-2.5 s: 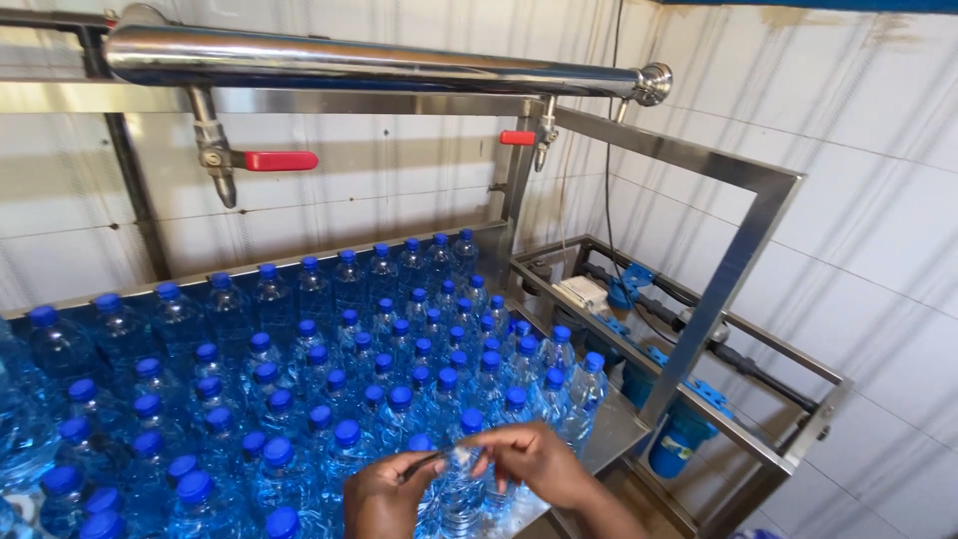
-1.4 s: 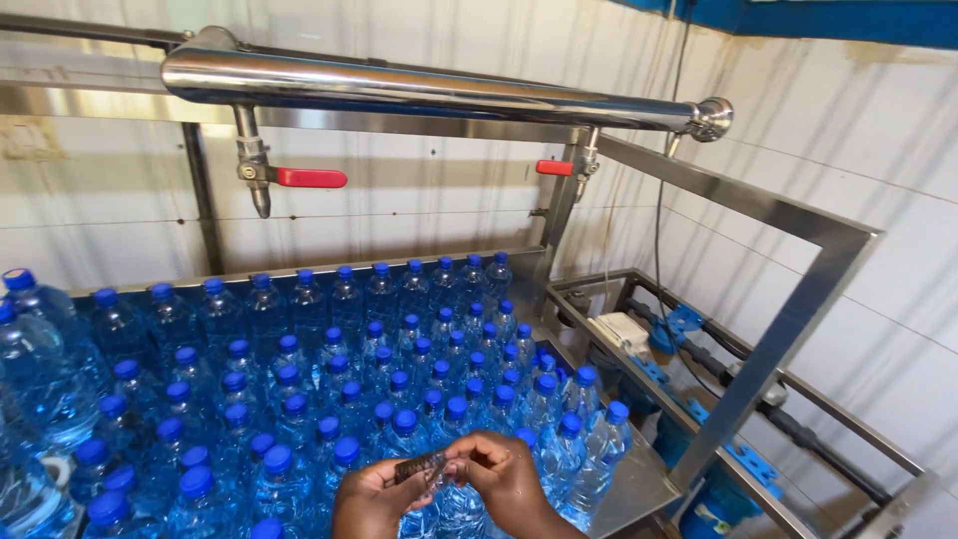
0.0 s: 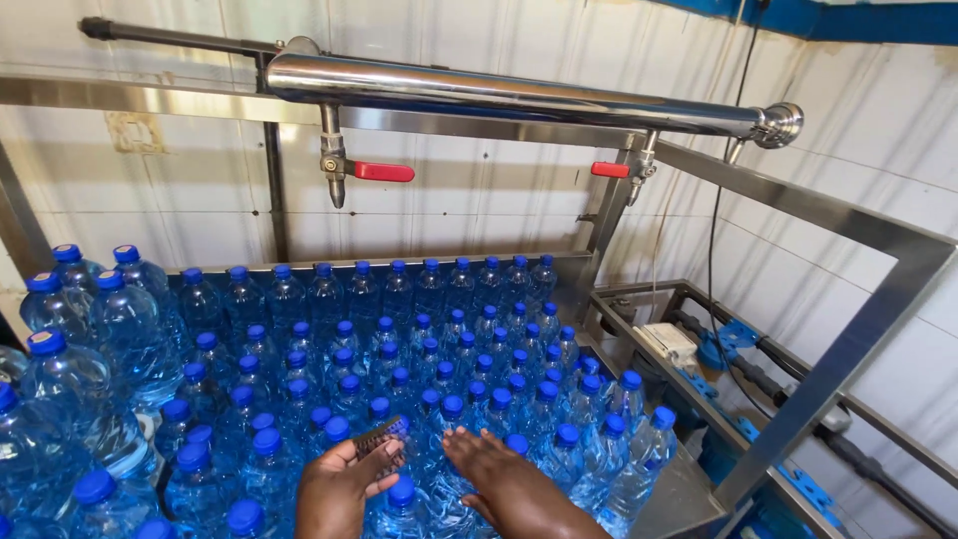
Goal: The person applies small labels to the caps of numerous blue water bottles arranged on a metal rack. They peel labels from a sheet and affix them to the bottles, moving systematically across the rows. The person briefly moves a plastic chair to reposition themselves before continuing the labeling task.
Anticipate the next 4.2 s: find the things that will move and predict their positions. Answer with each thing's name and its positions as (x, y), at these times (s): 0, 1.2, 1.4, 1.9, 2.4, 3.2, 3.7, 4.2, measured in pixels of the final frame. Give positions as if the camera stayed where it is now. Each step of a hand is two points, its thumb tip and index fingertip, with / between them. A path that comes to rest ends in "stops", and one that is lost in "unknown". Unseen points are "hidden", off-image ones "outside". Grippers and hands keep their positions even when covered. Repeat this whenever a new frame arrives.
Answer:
small stack of clear printed cap labels: (380, 437) (320, 436) (321, 435) (326, 434) (304, 447) (287, 447) (313, 482) (304, 481)
left hand: (391, 441)/(394, 436) (325, 427)/(338, 425) (315, 429)/(329, 425) (336, 433)/(349, 430) (316, 438)/(322, 437) (286, 439)/(304, 434) (325, 493)/(337, 482) (313, 480)/(324, 477)
right hand: (462, 501)/(441, 444) (414, 417)/(408, 417) (402, 423)/(400, 407) (337, 442)/(343, 436) (326, 455)/(304, 450) (312, 462)/(324, 407) (335, 483)/(334, 485) (429, 510)/(430, 496)

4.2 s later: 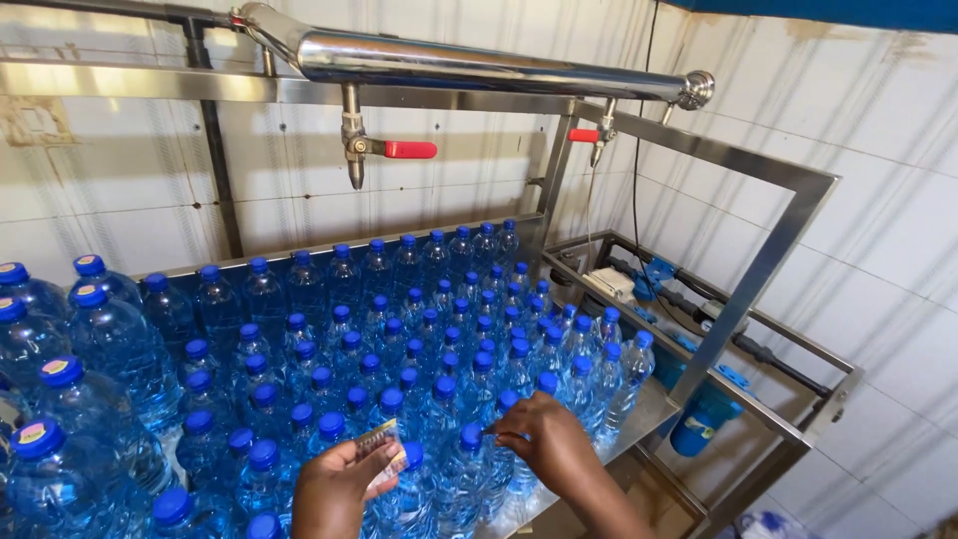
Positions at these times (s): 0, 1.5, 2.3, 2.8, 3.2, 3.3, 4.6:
small stack of clear printed cap labels: (379, 446) (422, 445) (314, 460) (322, 457) (268, 464) (254, 450) (320, 495)
left hand: (393, 442)/(392, 441) (425, 448)/(423, 447) (317, 445)/(329, 441) (334, 462)/(338, 451) (283, 456)/(296, 449) (260, 451)/(276, 438) (317, 492)/(325, 480)
right hand: (493, 445)/(489, 434) (446, 423)/(443, 425) (422, 535)/(386, 464) (342, 449)/(342, 445) (341, 422)/(324, 423) (349, 412)/(339, 409) (333, 497)/(335, 491)

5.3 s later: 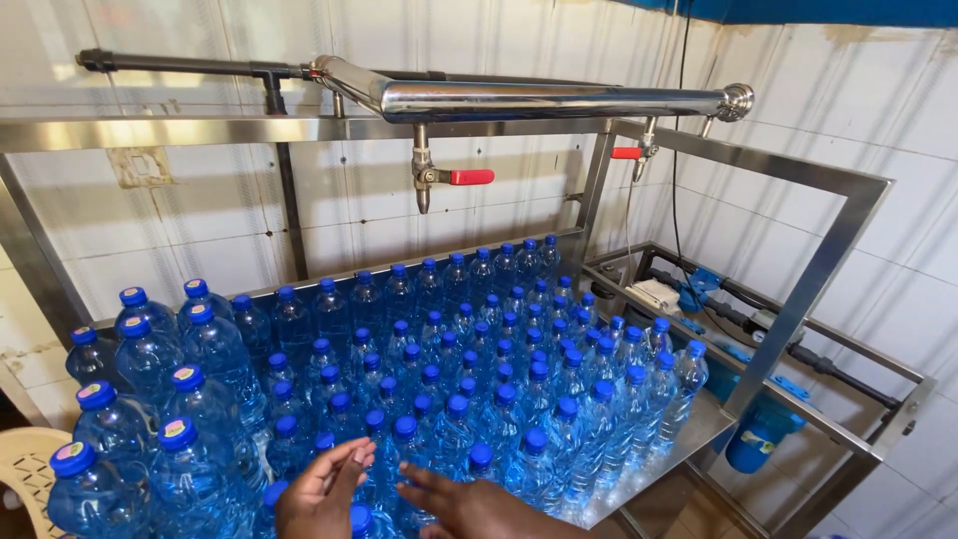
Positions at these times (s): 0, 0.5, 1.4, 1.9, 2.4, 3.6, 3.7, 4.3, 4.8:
left hand: (361, 453)/(368, 440) (402, 444)/(425, 406) outside unknown
right hand: (426, 535)/(395, 485) outside/(414, 476) outside unknown

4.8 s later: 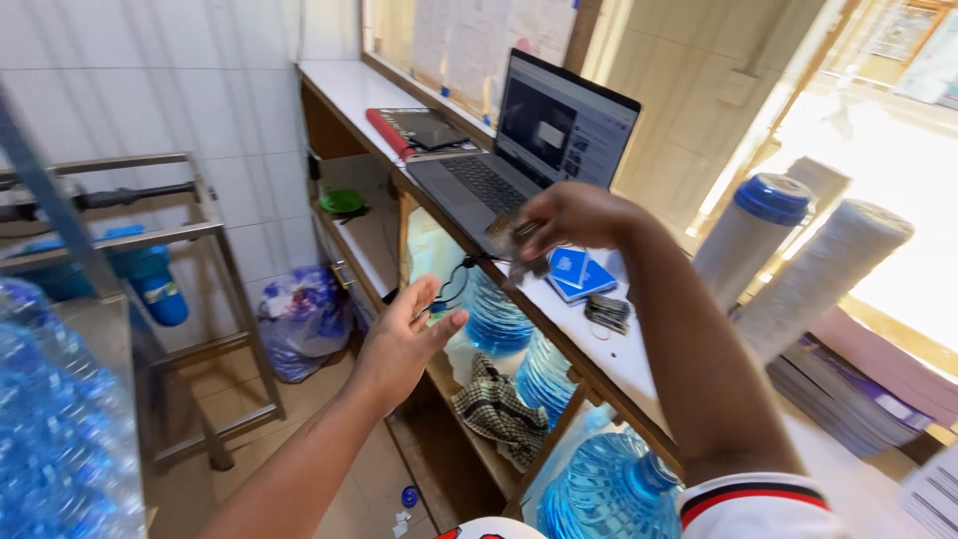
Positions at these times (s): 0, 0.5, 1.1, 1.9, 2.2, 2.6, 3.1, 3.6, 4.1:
thick stack of clear printed cap labels: (513, 240) (201, 317) outside outside outside outside outside outside outside
left hand: (463, 314)/(429, 283) (220, 285)/(228, 277) outside outside outside unknown
right hand: (517, 257)/(515, 242) (211, 327)/(253, 279) outside outside outside outside outside outside outside

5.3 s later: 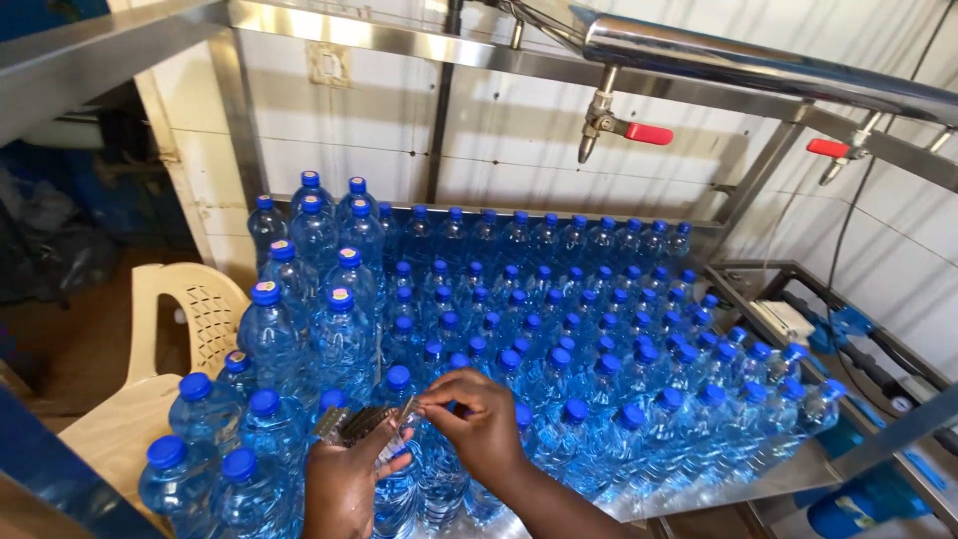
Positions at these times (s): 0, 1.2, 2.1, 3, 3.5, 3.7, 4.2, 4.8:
thick stack of clear printed cap labels: (364, 428) (330, 404) (265, 403) (343, 410) (306, 408) (305, 417) (307, 427) (227, 414)
left hand: (393, 410)/(398, 409) (359, 402)/(368, 409) (286, 393)/(308, 393) (372, 412)/(340, 439) (322, 397)/(343, 393) (326, 414)/(343, 404) (337, 425)/(347, 427) (248, 400)/(273, 395)
right hand: (417, 406)/(416, 404) (364, 403)/(367, 398) (340, 393)/(339, 375) (395, 430)/(378, 431) (395, 429)/(394, 408) (397, 481)/(386, 414) (357, 414)/(355, 418) (329, 455)/(329, 435)

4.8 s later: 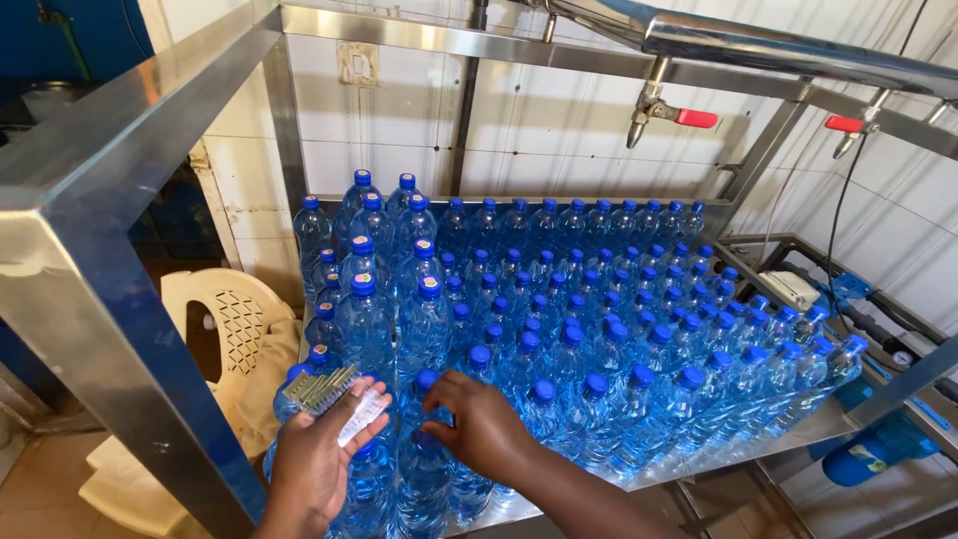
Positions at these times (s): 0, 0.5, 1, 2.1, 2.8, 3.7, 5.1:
thick stack of clear printed cap labels: (335, 398) (353, 418) (347, 437) (340, 458) (326, 481) (298, 487) (179, 487)
left hand: (357, 383)/(369, 379) (371, 406)/(385, 401) (381, 426)/(388, 420) (351, 448)/(364, 440) (354, 463)/(334, 450) (317, 478)/(325, 472) (207, 470)/(207, 480)
right hand: (424, 431)/(421, 413) (437, 481)/(404, 421) (387, 419)/(388, 419) (361, 394)/(353, 366) (371, 448)/(367, 452) (397, 456)/(343, 419) (327, 410)/(316, 403)

